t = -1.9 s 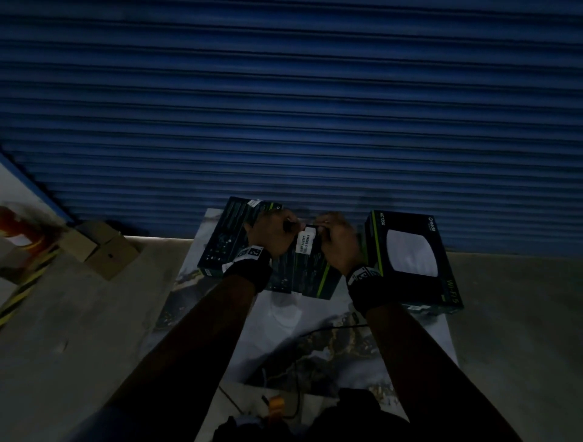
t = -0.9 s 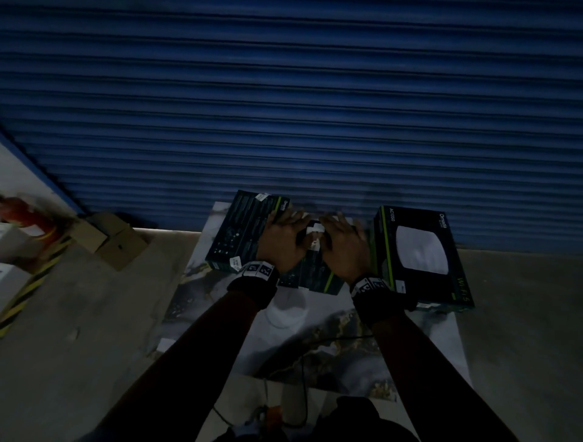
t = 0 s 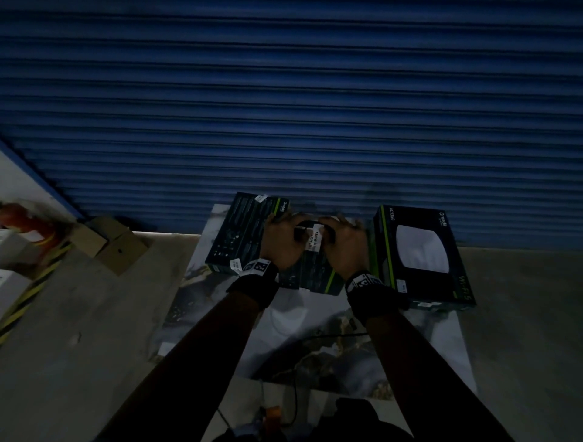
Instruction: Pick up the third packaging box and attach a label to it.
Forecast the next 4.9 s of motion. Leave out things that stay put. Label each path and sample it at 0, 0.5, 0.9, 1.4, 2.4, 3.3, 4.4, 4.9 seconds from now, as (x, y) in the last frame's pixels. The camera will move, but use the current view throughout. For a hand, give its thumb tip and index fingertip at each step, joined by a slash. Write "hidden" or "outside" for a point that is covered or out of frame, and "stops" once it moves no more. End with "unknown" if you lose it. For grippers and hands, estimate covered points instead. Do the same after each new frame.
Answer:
black and green product box: (313, 262) (313, 260) (313, 260) (315, 261) (313, 262) (312, 264) (352, 233) (396, 225)
white printed label: (314, 238) (314, 237) (315, 238) (317, 237) (314, 238) (313, 237) (355, 234) (413, 264)
left hand: (308, 230)/(311, 217) (306, 225)/(311, 219) (307, 230)/(310, 218) (315, 230)/(309, 220) (308, 229)/(309, 218) (302, 258)/(304, 220) (340, 250)/(342, 216) (398, 275)/(404, 244)
right hand: (324, 229)/(320, 221) (324, 227)/(319, 221) (319, 231)/(319, 223) (325, 238)/(321, 219) (321, 246)/(322, 216) (319, 254)/(321, 221) (385, 213)/(398, 205) (448, 243)/(445, 244)

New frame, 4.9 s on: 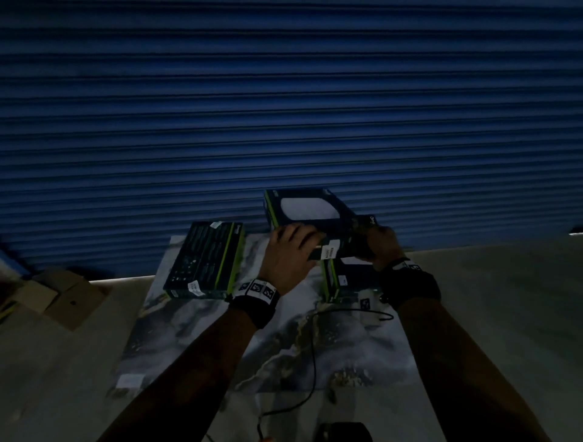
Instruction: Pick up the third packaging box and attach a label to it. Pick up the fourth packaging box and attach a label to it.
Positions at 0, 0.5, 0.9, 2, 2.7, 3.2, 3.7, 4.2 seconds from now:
black and green product box: (312, 219) (336, 229) (357, 232) (361, 241) (362, 241) (358, 238) stops
white printed label: (331, 249) (355, 272) (368, 275) (373, 281) (372, 280) (366, 277) stops
left hand: (318, 258)/(319, 232) (326, 237)/(307, 226) (347, 241)/(333, 221) (355, 261)/(347, 244) (352, 282)/(352, 247) (337, 282)/(345, 248) (322, 268)/(317, 260) (204, 294)/(199, 290)
right hand: (355, 228)/(354, 231) (380, 249)/(382, 230) (380, 256)/(388, 239) (377, 267)/(379, 243) (390, 281)/(388, 251) (384, 281)/(382, 250) (336, 271)/(339, 260) (238, 295)/(242, 288)

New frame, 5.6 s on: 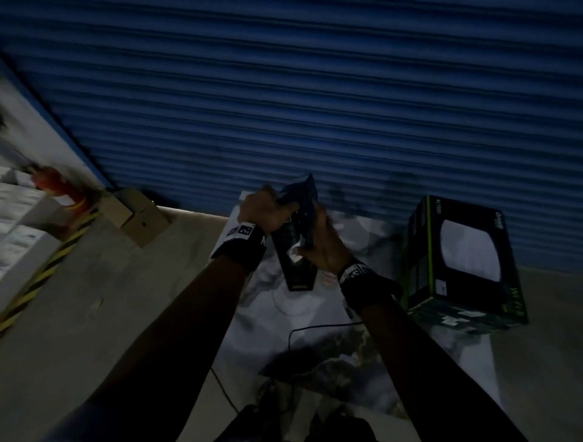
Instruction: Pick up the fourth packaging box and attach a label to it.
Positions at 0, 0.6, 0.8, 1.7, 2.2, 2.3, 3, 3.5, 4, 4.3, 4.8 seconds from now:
black and green product box: (296, 233) (333, 240) (340, 239) (323, 252) stops
white printed label: (294, 253) (317, 232) (325, 225) (326, 222) (325, 222) (325, 223) (325, 226) (325, 224) (325, 223) (328, 218) (332, 220)
left hand: (299, 203)/(276, 197) (348, 238)/(342, 181) (321, 244)/(320, 201) (319, 236)/(314, 205) (318, 237)/(315, 207) (318, 238)/(315, 207) (316, 240)/(314, 209) (315, 239)/(314, 207) (315, 235)/(315, 205) (332, 226)/(321, 205) (326, 212)/(327, 211)
right hand: (290, 247)/(316, 199) (343, 236)/(362, 199) (356, 234)/(372, 205) (331, 220)/(328, 216) (325, 223)/(330, 213) (325, 223)/(330, 214) (324, 227)/(328, 217) (326, 226)/(327, 213) (331, 215)/(329, 217) (334, 211)/(333, 210) (340, 236)/(335, 202)

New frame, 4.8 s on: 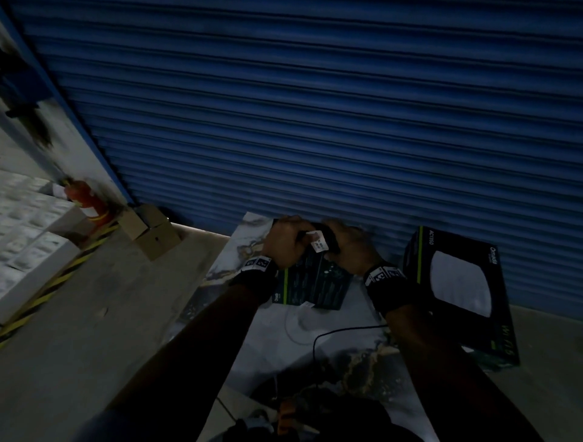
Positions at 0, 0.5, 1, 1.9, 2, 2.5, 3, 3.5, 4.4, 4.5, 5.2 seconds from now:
left hand: (312, 233)/(313, 232) (316, 230)/(316, 232) (311, 230)/(310, 232) (315, 238)/(313, 239) (315, 238)/(313, 238) (315, 231)/(315, 231) (314, 228)/(313, 229) (314, 236)/(305, 218) (315, 254)/(300, 228) (313, 258)/(300, 227) (316, 229)/(303, 223)
right hand: (325, 257)/(323, 224) (326, 249)/(321, 225) (318, 255)/(320, 254) (327, 261)/(326, 228) (326, 260)/(327, 228) (311, 253)/(321, 232) (317, 247)/(323, 232) (322, 248)/(324, 232) (329, 255)/(323, 228) (329, 256)/(323, 228) (318, 259)/(323, 232)

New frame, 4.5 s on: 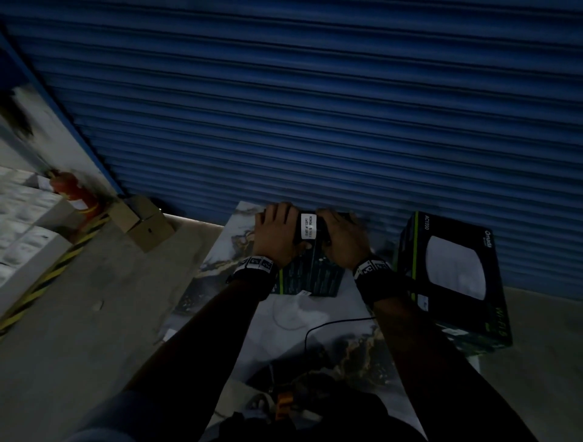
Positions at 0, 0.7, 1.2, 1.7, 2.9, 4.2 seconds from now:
black and green product box: (308, 258) (308, 260) (309, 260) (307, 257) (307, 259) (316, 218)
left hand: (309, 247)/(294, 215) (311, 217)/(298, 211) (314, 220)/(297, 213) (301, 227)/(296, 212) (312, 231)/(295, 214) (291, 221)/(273, 173)
right hand: (324, 244)/(318, 215) (314, 248)/(318, 219) (319, 242)/(320, 220) (313, 224)/(318, 215) (329, 228)/(319, 217) (337, 221)/(349, 187)

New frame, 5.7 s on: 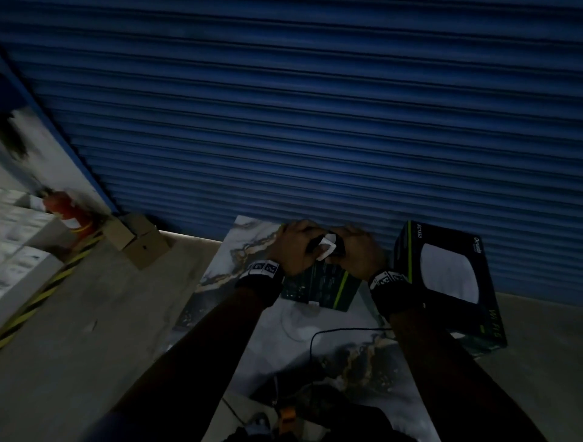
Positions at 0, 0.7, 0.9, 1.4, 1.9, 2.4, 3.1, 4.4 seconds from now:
left hand: (325, 246)/(326, 232) (332, 247)/(333, 231) (329, 250)/(330, 240) (324, 254)/(327, 240) (324, 259)/(326, 246) (324, 260)/(319, 252) (327, 251)/(327, 242) (326, 237)/(331, 236)
right hand: (323, 259)/(327, 232) (327, 264)/(336, 242) (331, 258)/(334, 248) (332, 258)/(332, 253) (329, 258)/(330, 258) (335, 251)/(334, 252) (335, 253)/(336, 254) (327, 259)/(331, 254)

